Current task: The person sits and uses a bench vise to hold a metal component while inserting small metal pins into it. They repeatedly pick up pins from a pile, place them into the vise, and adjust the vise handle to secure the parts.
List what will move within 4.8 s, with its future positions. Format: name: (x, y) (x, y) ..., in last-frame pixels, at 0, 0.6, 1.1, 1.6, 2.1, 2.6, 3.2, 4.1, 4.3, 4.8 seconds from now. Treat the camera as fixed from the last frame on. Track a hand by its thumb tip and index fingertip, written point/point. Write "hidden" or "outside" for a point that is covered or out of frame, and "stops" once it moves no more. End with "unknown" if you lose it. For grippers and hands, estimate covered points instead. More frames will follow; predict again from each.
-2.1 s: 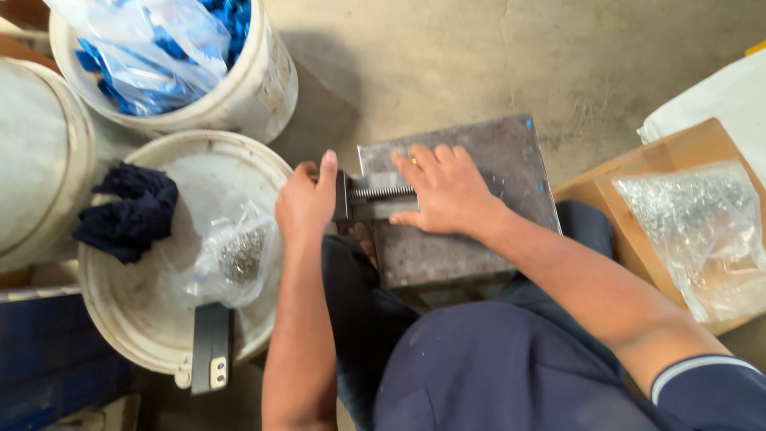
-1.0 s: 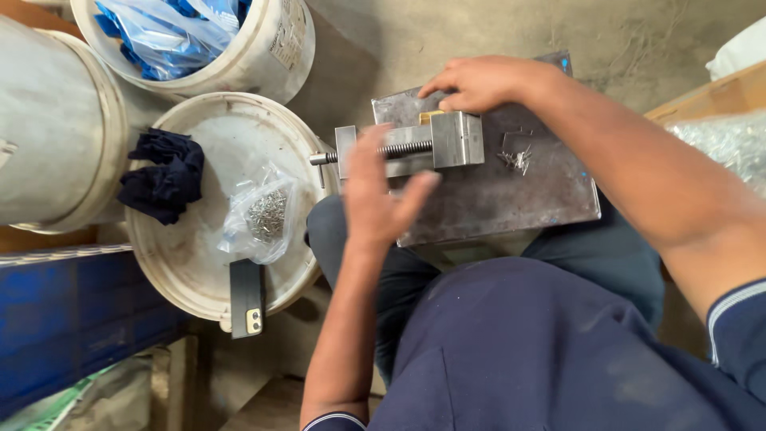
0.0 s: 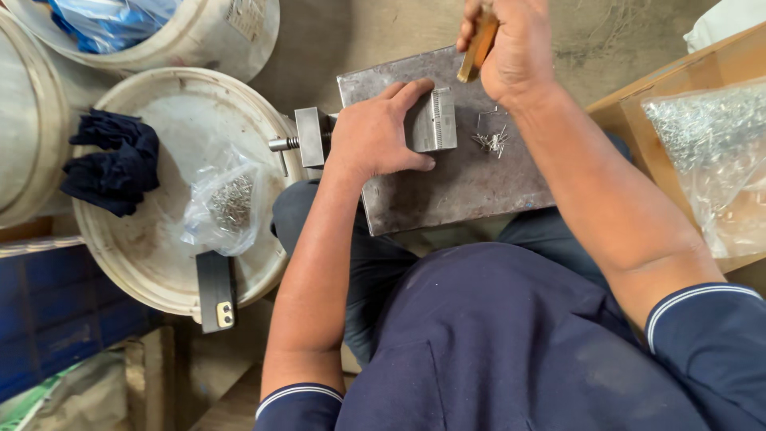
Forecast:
brass bar: (479, 46) (444, 67) (433, 83) (437, 100) (438, 110) (435, 128) (443, 120) (444, 119) (450, 115) (440, 115)
left hand: (428, 169)/(429, 81) (429, 165)/(420, 84) (428, 164)/(421, 81) (423, 162)/(425, 77) (422, 162)/(421, 81) (423, 159)/(421, 75) (443, 161)/(424, 74) stops
right hand: outside/(484, 5) outside/(443, 20) (423, 4)/(431, 48) (435, 25)/(441, 81) (427, 51)/(441, 96) (417, 89)/(437, 116) (436, 71)/(447, 108) (430, 74)/(441, 110) (449, 66)/(453, 108) (435, 72)/(439, 94)

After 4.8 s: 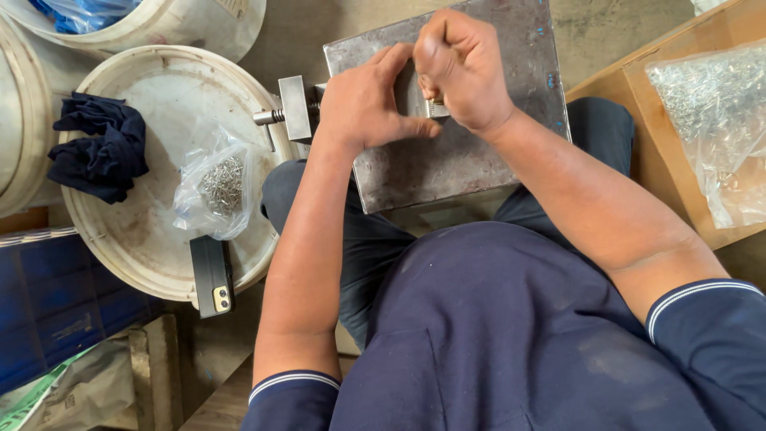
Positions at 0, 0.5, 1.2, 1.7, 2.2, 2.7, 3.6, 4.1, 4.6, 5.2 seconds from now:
steel screw vise: (364, 98) (361, 98) (362, 98) (361, 100) (365, 100) (365, 98) (373, 90) (370, 112) (367, 99) (366, 75)
brass bar: (431, 89) (429, 115) (428, 109) (426, 76) (424, 64) (428, 66) (387, 37) (401, 41) stops
left hand: (440, 138)/(416, 50) (434, 137)/(411, 55) (435, 136)/(410, 46) (447, 131)/(412, 58) (448, 133)/(418, 51) (447, 133)/(419, 56) (223, 68)/(238, 71) (195, 112)/(234, 86) (258, 55)/(267, 76) (262, 100)/(272, 93)
right hand: (425, 42)/(431, 67) (416, 71)/(434, 106) (404, 64)/(428, 100) (411, 15)/(427, 64) (413, 8)/(432, 55) (416, 5)/(432, 46) (383, 60)/(373, 38) (363, 126)/(367, 69) (397, 66)/(410, 9) (519, 86)/(532, 63)

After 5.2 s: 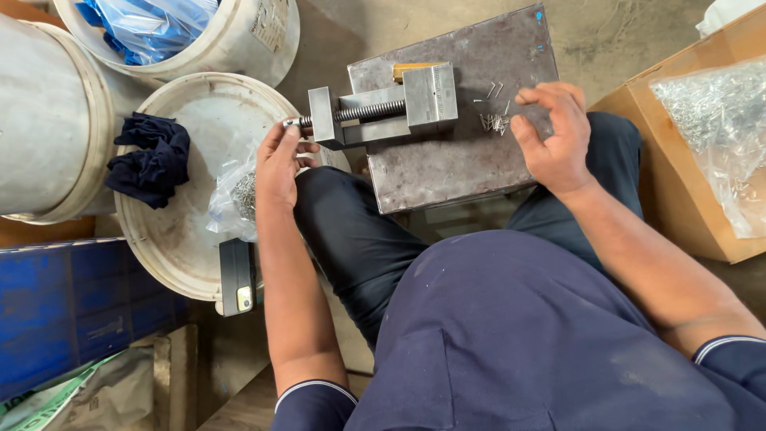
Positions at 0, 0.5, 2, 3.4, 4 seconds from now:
steel screw vise: (383, 108) (379, 112) (359, 126) (371, 121) (371, 121)
bunch of bent metal pins: (436, 92) (436, 92) (418, 159) (423, 170) (235, 214)
left hand: (292, 128)/(301, 123) (282, 122)/(302, 136) (384, 130)/(461, 135) (434, 149)/(443, 156) (237, 188)/(241, 187)
right hand: (517, 116)/(527, 96) (506, 124)/(516, 101) (438, 191)/(419, 113) (505, 158)/(507, 145) (515, 140)/(518, 134)

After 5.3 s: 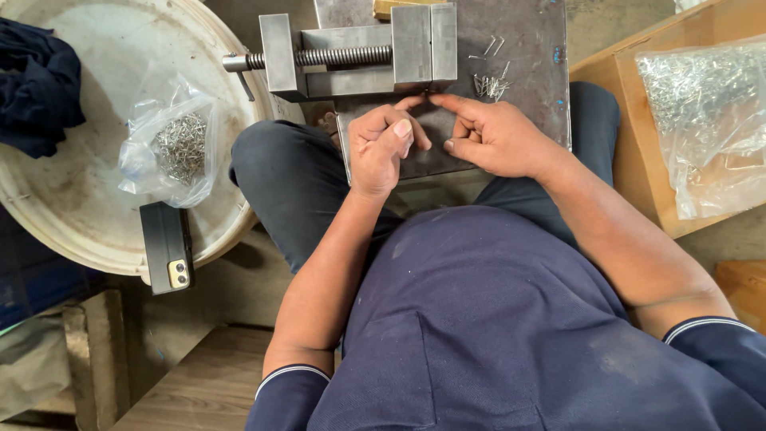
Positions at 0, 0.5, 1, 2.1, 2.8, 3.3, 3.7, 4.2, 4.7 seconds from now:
steel screw vise: (359, 53) (359, 53) (359, 53) (349, 54) (356, 47) (347, 44) (349, 70) stops
bent metal pin: hidden hidden hidden hidden hidden hidden (426, 102) (426, 102) (415, 116)
left hand: (402, 124)/(403, 144) (434, 141)/(427, 148) (328, 94)/(320, 114) (247, 27)/(253, 43) (266, 21)/(257, 43) (256, 19)/(214, 18) (342, 128)/(322, 120) (357, 133)/(341, 125) (348, 128)/(323, 114)
right hand: (448, 148)/(433, 99) (450, 149)/(436, 98) (468, 109)/(478, 53) (432, 71)/(433, 7) (443, 76)/outside (458, 86)/(470, 28) (430, 116)/(426, 98) (435, 115)/(434, 106) (415, 118)/(420, 115)

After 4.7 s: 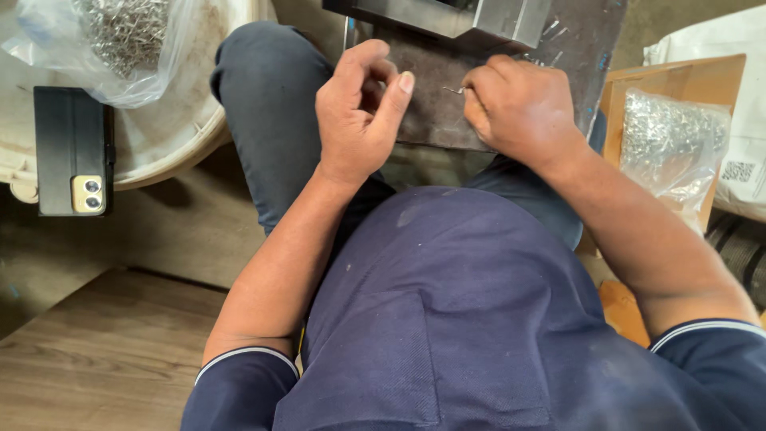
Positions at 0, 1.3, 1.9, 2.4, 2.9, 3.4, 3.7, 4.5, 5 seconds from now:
small metal pin: hidden hidden hidden (531, 51) (550, 59) (508, 124) (516, 127) (537, 30) (537, 30)
left hand: (407, 75)/(388, 47) (179, 29)/(255, 9) outside (80, 15)/(158, 14) (506, 148)/(503, 154) (500, 132)/(497, 154) (506, 139)/(505, 137) (498, 138)/(499, 128) (491, 137)/(496, 127)
right hand: (468, 91)/(476, 90) (566, 100)/(559, 96) (565, 115)/(565, 107) (558, 56)/(559, 50) (546, 54)/(559, 57) (513, 116)/(518, 114) (532, 117)/(533, 115) (568, 46)/(569, 37) (570, 75)/(572, 68)

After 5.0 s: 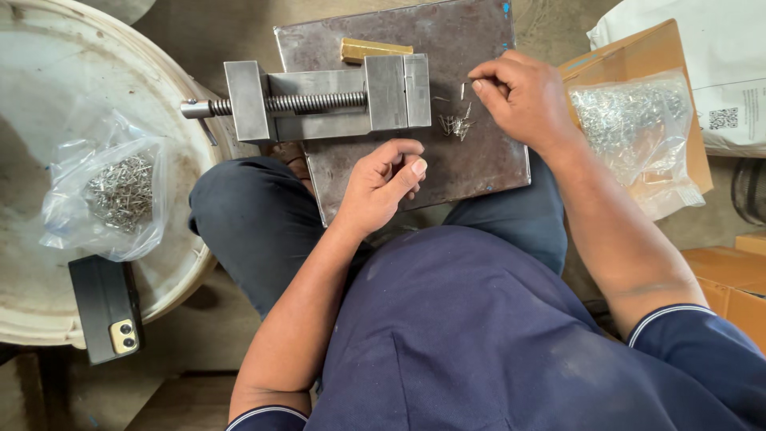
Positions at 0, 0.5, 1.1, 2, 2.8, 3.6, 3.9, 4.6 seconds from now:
small metal pin: (462, 91) (470, 95) (426, 164) (408, 69) stops
small metal pin: (442, 98) (442, 98) hidden hidden (442, 95) (431, 159) (430, 162) (432, 79)
left hand: (420, 167)/(424, 155) (427, 165)/(430, 155) (427, 167)/(433, 178) (430, 167)/(433, 162) (423, 163)/(427, 156) (430, 170)/(427, 182) (435, 174)/(424, 183) (434, 171)/(432, 166)
right hand: (477, 85)/(477, 77) (466, 99)/(474, 98) (437, 164)/(437, 156) (421, 68)/(420, 60) (449, 94)/(453, 88) (443, 166)/(443, 156) (440, 160)/(438, 152) (444, 79)/(447, 74)

